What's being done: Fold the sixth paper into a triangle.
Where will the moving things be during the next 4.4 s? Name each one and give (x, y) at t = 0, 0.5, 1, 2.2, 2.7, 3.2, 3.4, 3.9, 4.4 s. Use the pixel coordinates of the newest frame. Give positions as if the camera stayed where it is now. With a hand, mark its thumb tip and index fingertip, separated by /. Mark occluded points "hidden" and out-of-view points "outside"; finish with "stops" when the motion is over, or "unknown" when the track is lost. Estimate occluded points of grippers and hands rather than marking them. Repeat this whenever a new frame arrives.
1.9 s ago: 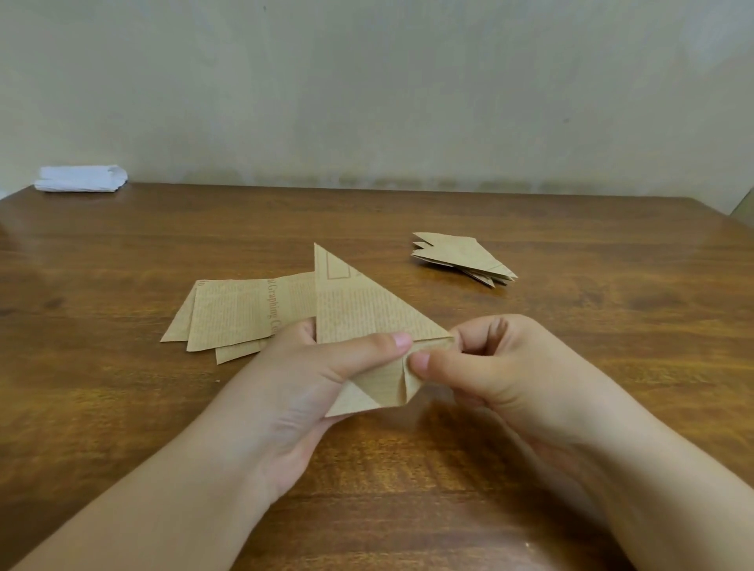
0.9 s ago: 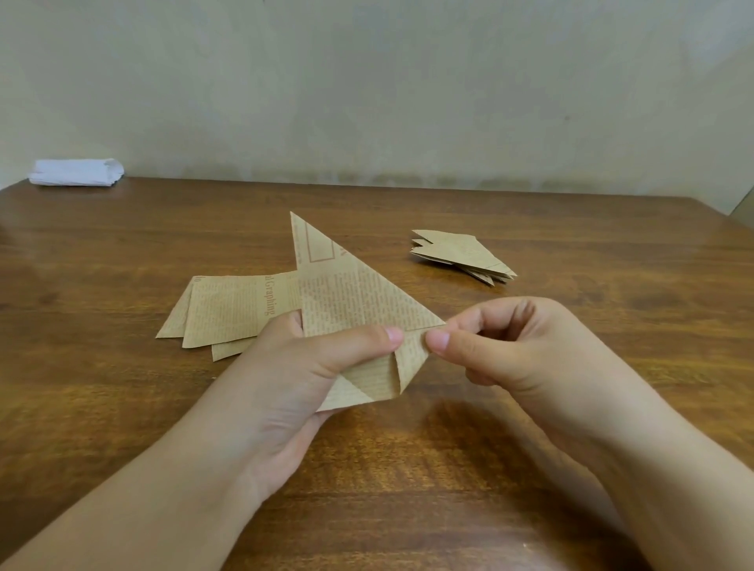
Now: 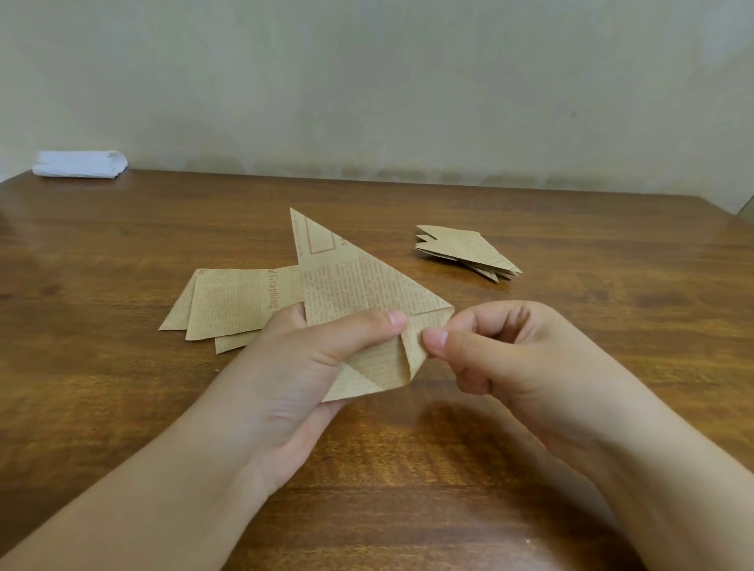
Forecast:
brown printed paper sheet: (353, 300) (351, 301) (356, 303) (356, 304) (354, 302) (368, 320) (374, 324) (402, 344) (399, 347)
left hand: (400, 321)/(399, 316) (401, 326)/(399, 320) (409, 326)/(400, 313) (420, 331)/(421, 308) (416, 325)/(412, 298) (420, 365)/(414, 329) (416, 372)/(402, 330) (438, 386)/(417, 405) (429, 389)/(409, 392)
right hand: (419, 352)/(436, 383) (417, 344)/(436, 378) (404, 349)/(437, 372) (424, 336)/(440, 370) (440, 305)/(453, 358) (430, 371)/(439, 386) (416, 371)/(434, 401) (426, 385)/(453, 407) (414, 392)/(425, 392)

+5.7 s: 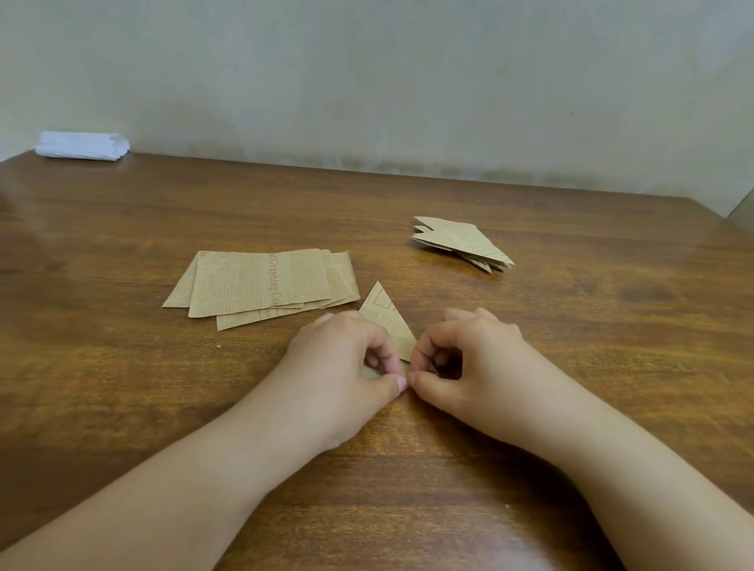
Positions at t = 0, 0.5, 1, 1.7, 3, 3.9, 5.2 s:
brown printed paper sheet: (389, 325) (389, 335) (390, 335) (382, 336) (382, 339) (372, 316) (389, 388)
left hand: (419, 373)/(407, 382) (399, 370)/(403, 373) (398, 373)/(402, 377) (358, 349)/(378, 342) (361, 346)/(366, 348) (297, 294)/(328, 276) (353, 416)/(390, 375)
right hand: (397, 372)/(407, 375) (413, 372)/(425, 375) (430, 373)/(437, 373) (407, 389)/(409, 375) (426, 356)/(441, 378) (437, 330)/(429, 326) (440, 398)/(453, 394)

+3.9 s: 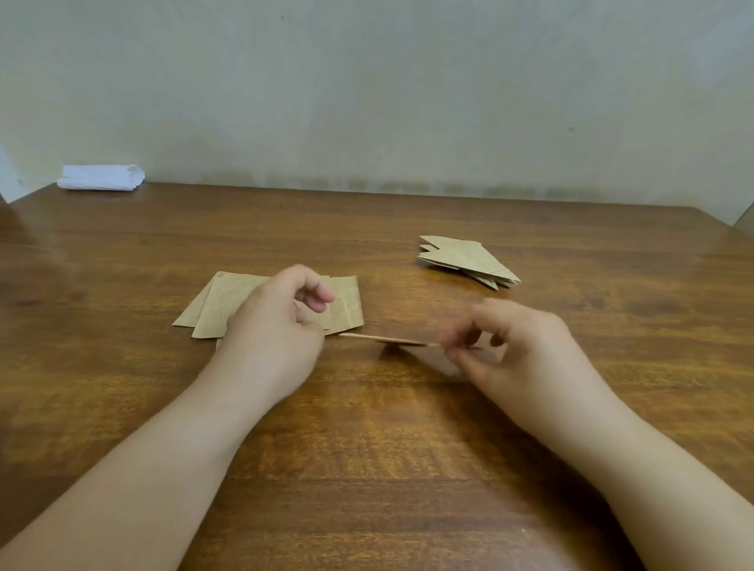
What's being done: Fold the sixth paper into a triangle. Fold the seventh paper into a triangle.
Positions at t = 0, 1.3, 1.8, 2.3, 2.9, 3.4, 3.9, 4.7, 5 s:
brown printed paper sheet: (383, 339) (402, 413) (408, 394) (420, 370) (449, 245) (465, 245) stops
brown printed paper sheet with red lettering: (242, 299) (242, 299) (242, 299) (242, 299) (264, 292) (290, 281) (415, 221) hidden (379, 128)
left hand: (309, 318)/(338, 300) (367, 439)/(402, 398) (385, 408)/(390, 367) (399, 382)/(386, 340) (324, 316)/(301, 275) (321, 288)/(335, 287) (342, 282)/(298, 161) (375, 297)/(390, 255) (395, 281)/(365, 280)
right hand: (447, 351)/(438, 347) (452, 420)/(465, 415) (427, 397)/(457, 388) (434, 369)/(442, 359) (459, 262)/(456, 258) (384, 327)/(375, 285) (458, 291)/(449, 254) (473, 269)/(453, 257) (459, 256)/(461, 284)

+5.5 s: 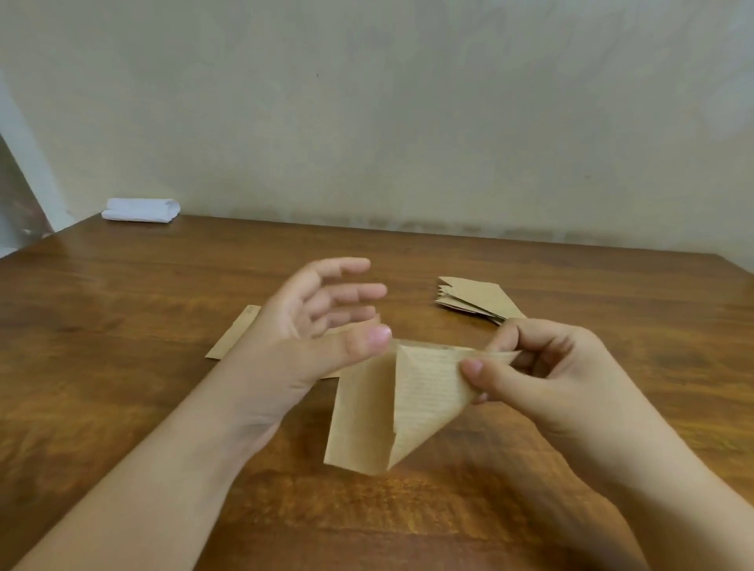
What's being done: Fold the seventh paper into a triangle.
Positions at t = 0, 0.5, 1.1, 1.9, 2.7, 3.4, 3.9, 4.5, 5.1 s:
brown printed paper sheet with red lettering: (406, 398) (404, 397) (408, 385) (418, 382) (408, 378) (409, 377) (408, 377) (415, 377) (409, 381)
left hand: (395, 345)/(380, 260) (423, 371)/(425, 335) (410, 360)/(420, 332) (412, 359)/(428, 334) (407, 351)/(420, 322) (412, 353)/(417, 325) (414, 351)/(415, 325) (433, 361)/(418, 316) (410, 357)/(416, 330)
right hand: (454, 369)/(483, 392) (451, 368)/(468, 363) (477, 352)/(477, 311) (490, 341)/(482, 340) (473, 334)/(472, 352) (482, 330)/(480, 342) (493, 317)/(484, 332) (480, 340)/(474, 364) (477, 344)/(469, 357)

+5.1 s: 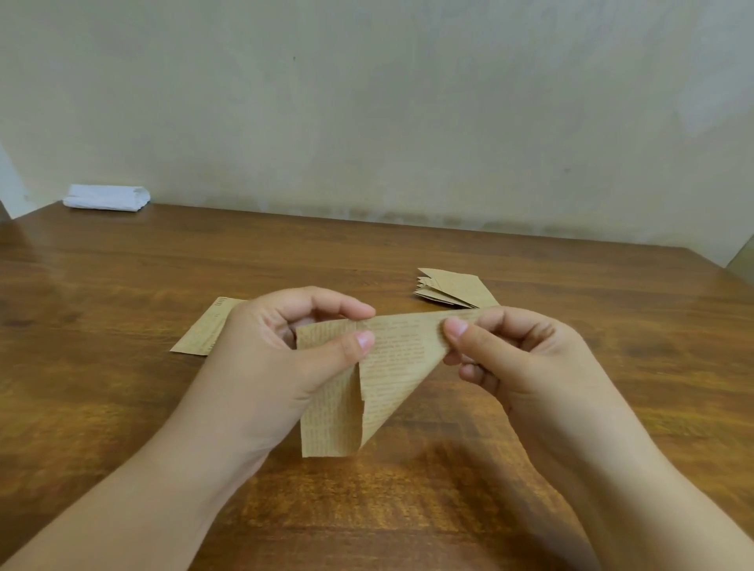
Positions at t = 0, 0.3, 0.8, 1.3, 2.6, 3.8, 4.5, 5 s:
brown printed paper sheet with red lettering: (378, 370) (377, 369) (376, 368) (378, 367) (375, 372) (391, 428) (398, 435) (398, 421)
left hand: (381, 345)/(388, 317) (380, 343)/(387, 314) (379, 341)/(386, 310) (382, 344)/(383, 303) (376, 348)/(380, 317) (388, 378)/(397, 388) (387, 397)/(373, 446) (401, 408)/(388, 431)
right hand: (451, 331)/(443, 345) (458, 315)/(453, 328) (457, 306)/(452, 334) (453, 334)/(446, 356) (463, 312)/(449, 333) (404, 398)/(414, 426) (417, 404)/(380, 413) (399, 448)/(393, 460)

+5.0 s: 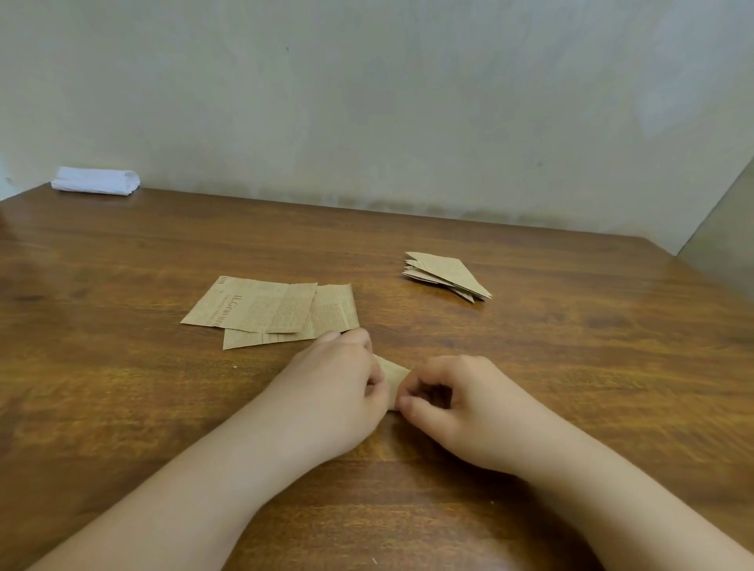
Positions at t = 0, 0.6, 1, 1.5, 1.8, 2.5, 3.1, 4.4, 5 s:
brown printed paper sheet with red lettering: (392, 377) (395, 386) (401, 387) (400, 371) (399, 372) (377, 372) (380, 371) (408, 352) (442, 394)
left hand: (394, 366)/(382, 388) (397, 378)/(391, 366) (398, 379)/(389, 372) (412, 374)/(416, 350) (411, 373)/(402, 352) (350, 391)/(345, 375) (370, 384)/(346, 382) (420, 350)/(386, 262) (411, 367)/(404, 341)
right hand: (394, 396)/(389, 407) (413, 390)/(434, 406) (443, 390)/(460, 417) (408, 385)/(414, 391) (400, 387)/(418, 395) (403, 384)/(415, 394) (385, 384)/(423, 393) (440, 351)/(453, 299) (458, 323)/(466, 272)

